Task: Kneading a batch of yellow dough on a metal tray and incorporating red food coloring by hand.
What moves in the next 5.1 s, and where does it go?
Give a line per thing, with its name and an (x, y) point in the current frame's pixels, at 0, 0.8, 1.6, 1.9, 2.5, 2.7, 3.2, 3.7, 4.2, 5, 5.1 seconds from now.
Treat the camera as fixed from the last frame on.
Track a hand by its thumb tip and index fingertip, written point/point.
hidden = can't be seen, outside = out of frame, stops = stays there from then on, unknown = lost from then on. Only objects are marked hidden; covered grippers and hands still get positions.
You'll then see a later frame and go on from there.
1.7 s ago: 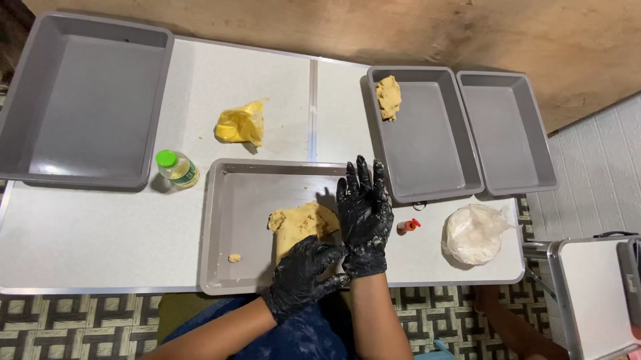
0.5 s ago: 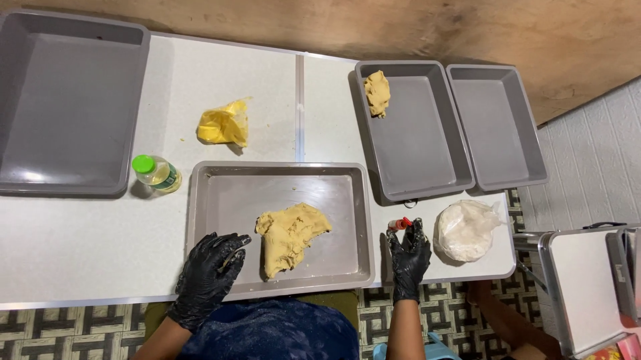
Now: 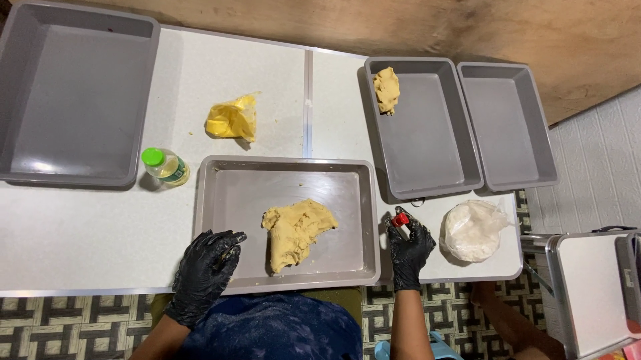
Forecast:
small red-capped food coloring bottle: (400, 220) (326, 215) (330, 211) (331, 216) (331, 218) (332, 214) (353, 203) (426, 215) (427, 217) (364, 215) (347, 216)
left hand: (235, 250)/(244, 235) (240, 248)/(240, 236) (232, 245)/(230, 230) (232, 245)/(231, 231) (229, 245)/(231, 229) (228, 245)/(230, 230) (228, 245)/(226, 231) (228, 238)/(236, 225) (226, 239)/(234, 226) (345, 253)/(344, 209) (348, 234)/(344, 203)
right hand: (391, 221)/(403, 216) (326, 207)/(334, 197) (327, 203)/(336, 191) (327, 206)/(339, 194) (329, 211)/(337, 200) (322, 216)/(332, 199) (330, 212)/(348, 185) (443, 219)/(437, 213) (418, 217)/(434, 210) (348, 221)/(369, 188) (336, 226)/(354, 191)

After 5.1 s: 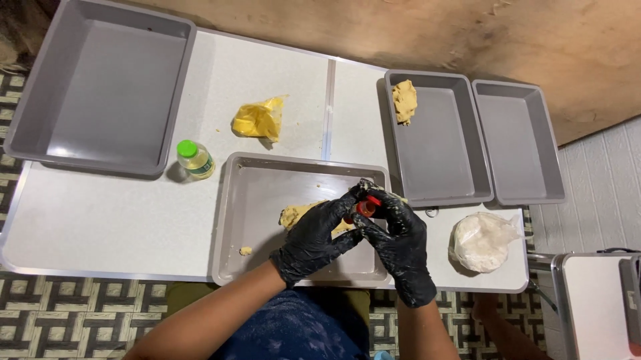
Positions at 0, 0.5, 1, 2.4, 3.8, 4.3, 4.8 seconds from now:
small red-capped food coloring bottle: (364, 209) (340, 211) (326, 195) (325, 238) (297, 136) stops
large lump of yellow dough: (303, 216) (303, 216) (303, 216) (303, 216) (303, 216) (296, 226) (286, 219)
left hand: (363, 227)/(360, 197) (349, 221)/(344, 197) (343, 205)/(335, 183) (338, 236)/(338, 219) (254, 253)/(258, 236) (278, 287)/(275, 253) (261, 264)/(277, 266)
right hand: (352, 218)/(371, 186) (356, 206)/(355, 197) (314, 219)/(328, 182) (319, 248)/(327, 225) (291, 137)/(295, 128) (334, 207)/(332, 197) (285, 250)/(304, 188)

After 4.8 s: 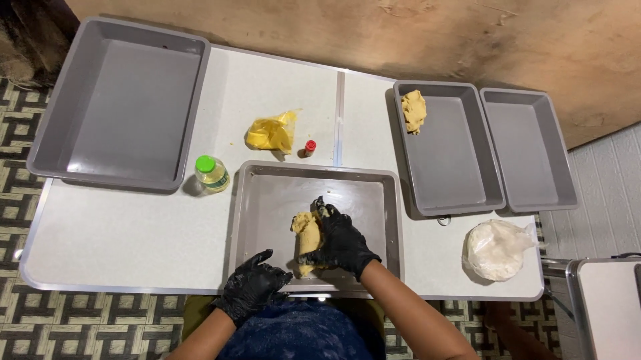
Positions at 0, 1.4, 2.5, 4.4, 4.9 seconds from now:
right hand: (301, 263)/(318, 200) (313, 252)/(309, 191) (308, 249)/(297, 228) (327, 250)/(322, 212) (301, 259)/(299, 205)

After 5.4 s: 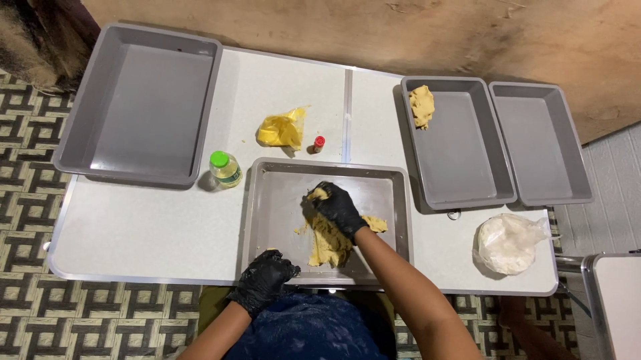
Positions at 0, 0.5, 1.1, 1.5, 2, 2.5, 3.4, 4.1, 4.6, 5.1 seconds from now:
large lump of yellow dough: (330, 236) (330, 233) (331, 234) (334, 234) (332, 234) (320, 231) (310, 230) (329, 231) (312, 223) (333, 222)
left hand: (278, 274)/(298, 274) (276, 273)/(298, 271) (279, 276)/(298, 272) (276, 275)/(296, 275) (274, 276)/(297, 274) (276, 278)/(291, 278) (275, 274)/(293, 275) (288, 278)/(298, 277) (300, 280)/(293, 275) (299, 282)/(297, 273)
right hand: (312, 201)/(313, 193) (343, 208)/(337, 204) (349, 239)/(343, 226) (341, 253)/(355, 201) (345, 222)/(346, 211) (331, 249)/(319, 224) (322, 234)/(301, 212) (347, 210)/(345, 188) (306, 214)/(302, 191) (348, 207)/(352, 180)

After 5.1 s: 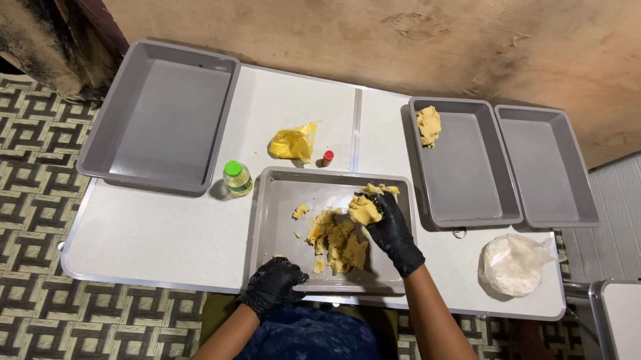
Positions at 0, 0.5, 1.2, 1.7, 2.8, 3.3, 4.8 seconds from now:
large lump of yellow dough: (342, 234) (338, 241) (317, 242) (338, 240) (320, 235) (327, 236) (343, 239)
left hand: (304, 294)/(302, 284) (303, 297)/(305, 285) (302, 289)/(302, 287) (305, 296)/(303, 287) (286, 289)/(306, 286) (302, 297)/(308, 284) (297, 292)/(308, 283)
right hand: (356, 220)/(361, 194) (379, 234)/(360, 220) (304, 234)/(314, 217) (339, 221)/(342, 197) (333, 241)/(333, 214) (346, 209)/(338, 196) (340, 266)/(327, 252)

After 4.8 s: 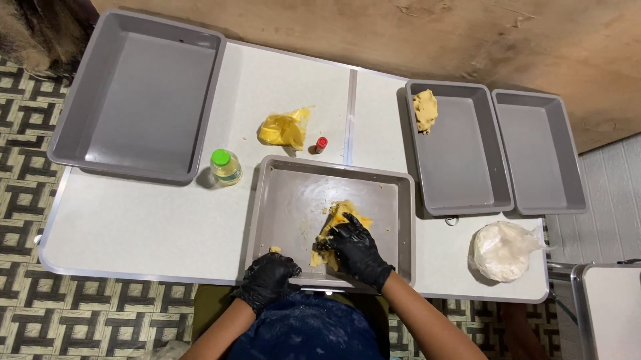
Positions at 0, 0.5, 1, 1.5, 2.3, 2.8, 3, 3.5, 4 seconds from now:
large lump of yellow dough: (335, 230) (335, 236) (332, 235) (328, 238) (319, 236) (336, 230) (326, 235) (317, 222) (331, 215)
left hand: (289, 282)/(300, 273) (301, 288)/(299, 274) (282, 279)/(298, 273) (290, 282)/(298, 275) (280, 283)/(294, 276) (294, 286)/(295, 275) (280, 280)/(294, 275) (278, 280)/(297, 276) (287, 281)/(299, 274)
right hand: (332, 258)/(319, 244) (327, 239)/(336, 196) (317, 210)/(319, 196) (323, 235)/(325, 206) (307, 223)/(320, 205) (345, 211)/(344, 199) (327, 227)/(324, 219) (322, 217)/(315, 198) (339, 233)/(330, 201)

